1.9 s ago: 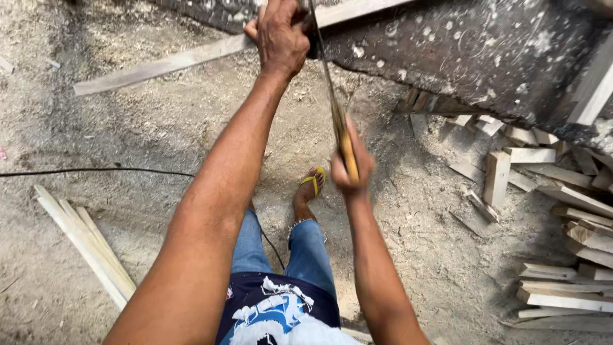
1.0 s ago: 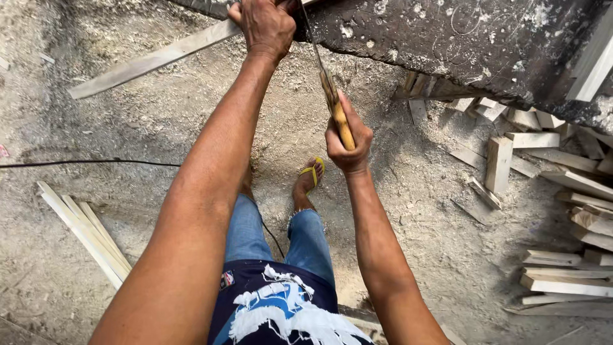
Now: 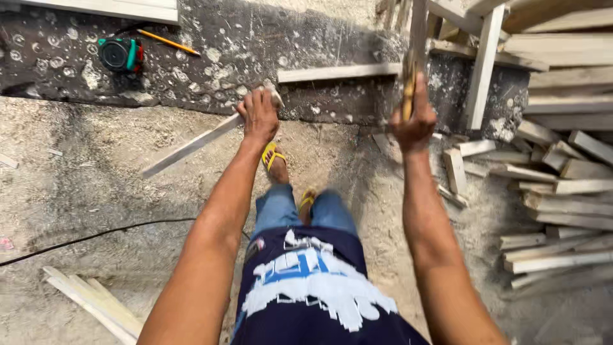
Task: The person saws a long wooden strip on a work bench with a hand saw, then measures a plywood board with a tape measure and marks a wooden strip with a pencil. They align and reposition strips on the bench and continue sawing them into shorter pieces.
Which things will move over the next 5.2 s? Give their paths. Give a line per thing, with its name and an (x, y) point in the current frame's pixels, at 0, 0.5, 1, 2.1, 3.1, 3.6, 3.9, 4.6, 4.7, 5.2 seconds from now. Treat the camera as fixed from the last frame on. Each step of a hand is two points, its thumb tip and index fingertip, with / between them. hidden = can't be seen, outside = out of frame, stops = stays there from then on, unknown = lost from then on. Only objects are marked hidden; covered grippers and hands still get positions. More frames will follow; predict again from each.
hand saw with wooden handle: (414, 56) (421, 37) stops
long wooden strip: (211, 135) (328, 88) (339, 25) (462, 15) (601, 160) hidden hidden hidden hidden hidden
short thin wooden strip: (339, 72) (339, 72) (339, 72) (332, 71) (441, 83) (355, 56) (361, 62) (376, 54) (389, 57) (462, 215)
left hand: (275, 103)/(273, 86) (337, 28)/(327, 30) outside (338, 77)/(334, 49) (449, 80)/(433, 81) (369, 59)/(355, 56) (378, 59)/(361, 64) (391, 62)/(379, 62) (402, 75)/(392, 73) (465, 222)/(454, 221)
right hand: (405, 102)/(421, 74) (360, 130)/(368, 84) (400, 105)/(394, 74) (456, 77)/(464, 67) (576, 184)/(600, 185) (470, 85)/(491, 79) (419, 68)/(424, 64) (375, 116)/(376, 89) (378, 125)/(383, 100) (448, 243)/(443, 232)

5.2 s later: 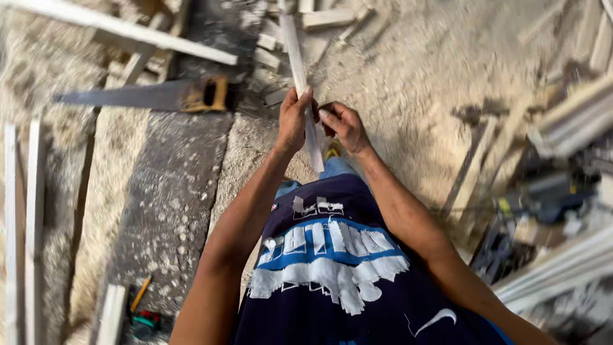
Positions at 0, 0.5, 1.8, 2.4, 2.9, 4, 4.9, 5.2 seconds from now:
short thin wooden strip: (302, 91) (463, 120) (555, 101) (554, 113) (565, 114) (239, 176) (162, 198) (159, 197)
short wooden board: hidden hidden (592, 106) (582, 118) (567, 136) (260, 168) (179, 194) (176, 195)
short wooden board: hidden hidden outside outside outside (263, 170) (145, 193) (150, 194)
left hand: (308, 90)/(310, 96) (474, 117)/(462, 125) (566, 105)/(556, 106) (572, 134)/(547, 113) (557, 144)/(551, 146) (268, 170)/(260, 162) (181, 193)/(172, 196) (173, 195)/(162, 201)
right hand: (322, 114)/(316, 112) (466, 139)/(464, 133) (537, 129)/(582, 148) (542, 136)/(570, 159) (565, 150)/(570, 163) (292, 171)/(293, 150) (198, 198)/(200, 176) (214, 202)/(208, 185)

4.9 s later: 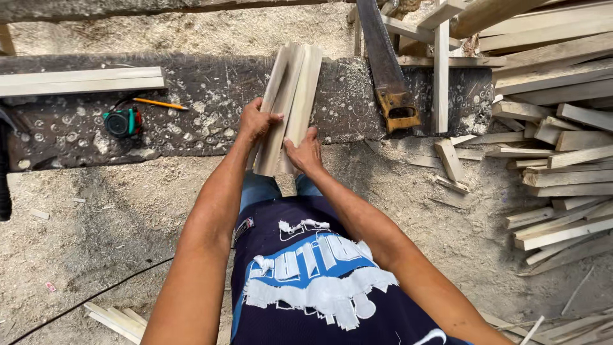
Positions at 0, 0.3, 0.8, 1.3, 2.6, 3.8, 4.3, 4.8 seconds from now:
short thin wooden strip: (271, 94) (266, 86) (266, 97) (267, 97) (281, 86) (270, 72) stops
short wooden board: (282, 110) (274, 103) (283, 82) (280, 100) (285, 97) (276, 81) (278, 80) (281, 81)
short wooden board: (303, 103) (299, 109) (287, 112) stops
left hand: (285, 114)/(274, 102) (274, 101)/(262, 90) (277, 100)/(271, 81) (284, 104)/(277, 88) (261, 99)/(214, 92) (230, 74)/(219, 84) stops
right hand: (286, 134)/(307, 125) (283, 147)/(295, 133) (266, 145)/(265, 136) (308, 95)/(298, 54) (318, 83)/(326, 54) (312, 58)/(315, 50) (315, 62)/(316, 47) (341, 74)/(355, 46)

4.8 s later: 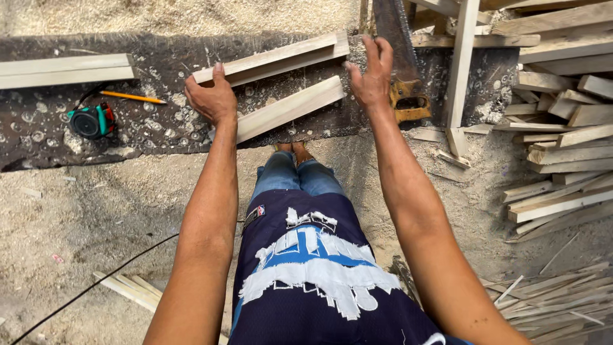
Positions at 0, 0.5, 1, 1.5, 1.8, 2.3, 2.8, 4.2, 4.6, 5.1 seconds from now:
hand saw with wooden handle: (397, 50) (399, 52) (404, 121) (383, 117) (377, 109) (366, 95) (367, 92) (374, 99) (373, 100) (368, 62)
short thin wooden strip: (265, 58) (262, 54) (259, 53) (254, 50) (253, 50) (255, 51) (257, 52) stops
short wooden board: (276, 67) (274, 65) (267, 66) (264, 64) (264, 63) (265, 64) (267, 64) (267, 67) stops
left hand: (219, 61)/(199, 73) (213, 56)/(184, 68) (326, 46)/(311, 6) (326, 39)/(317, 15) (325, 37)/(316, 21) (319, 47)/(317, 23) (310, 35)/(320, 22) (313, 50)/(316, 30) (308, 44)/(315, 32) (325, 61)/(314, 33)
right hand: (346, 61)/(364, 28) (390, 106)/(402, 99) (392, 182)/(400, 177) (387, 173)/(395, 161) (383, 160)/(388, 139) (381, 149)/(383, 130) (384, 149)/(388, 130) (389, 154)/(394, 133) (385, 157)/(393, 135) (372, 117)/(380, 97)

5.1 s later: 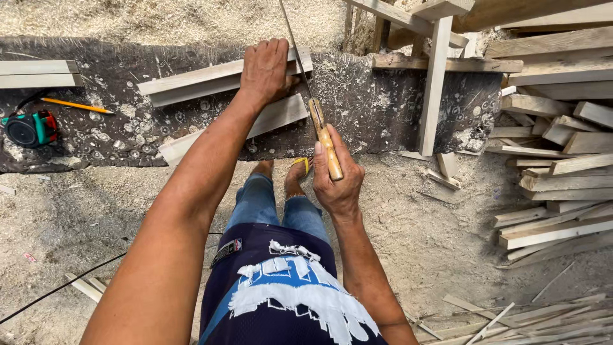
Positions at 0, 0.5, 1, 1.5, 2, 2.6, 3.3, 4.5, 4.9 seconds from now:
hand saw with wooden handle: (309, 91) (326, 90) (325, 81) (323, 78) (327, 87) (338, 116) (318, 67) (322, 81) (339, 122)
short thin wooden strip: (217, 71) (229, 83) (231, 86) (230, 88) (232, 88) (232, 90) stops
short wooden board: (229, 84) (240, 95) (243, 95) (243, 98) (244, 98) stops
left hand: (295, 79)/(282, 50) (298, 72)/(287, 47) (293, 81)/(288, 51) (293, 82)/(288, 59) (293, 83)/(290, 59) (297, 83)/(291, 56) (292, 83)/(289, 58) stops
right hand: (321, 147)/(332, 126) (340, 145)/(350, 120) (343, 142)/(352, 116) (346, 144)/(351, 113) (351, 156)/(356, 125) (361, 175)/(367, 144) (339, 130)/(344, 102) (343, 138)/(347, 109) (358, 170)/(364, 145)

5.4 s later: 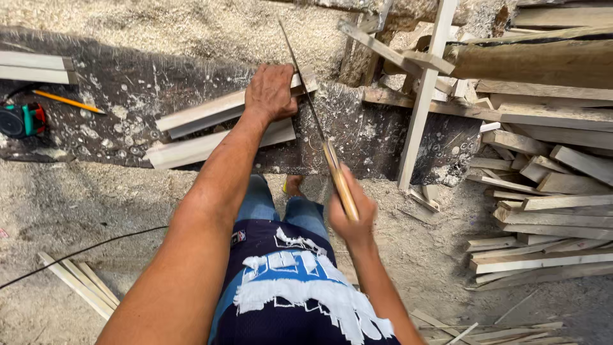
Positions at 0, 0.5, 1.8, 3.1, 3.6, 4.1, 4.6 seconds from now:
hand saw with wooden handle: (320, 129) (309, 102) (334, 165) (305, 87) (323, 132) (366, 176) (340, 87)
short thin wooden strip: (228, 103) (229, 104) (230, 107) (227, 105) (227, 105) (224, 105) (112, 127)
short wooden board: (238, 112) (237, 114) (237, 116) (234, 115) (233, 115) (229, 116) (225, 110)
left hand: (286, 100)/(284, 79) (284, 101)/(285, 78) (287, 97)/(283, 78) (282, 93)/(280, 72) (284, 94)/(280, 77) (296, 99)/(283, 73) (169, 99)/(161, 87)
right hand: (335, 183)/(338, 156) (328, 159)/(330, 132) (353, 218)/(356, 190) (325, 145)/(328, 118) (344, 191)/(351, 170) (368, 219)/(381, 198) (313, 167)/(316, 133)

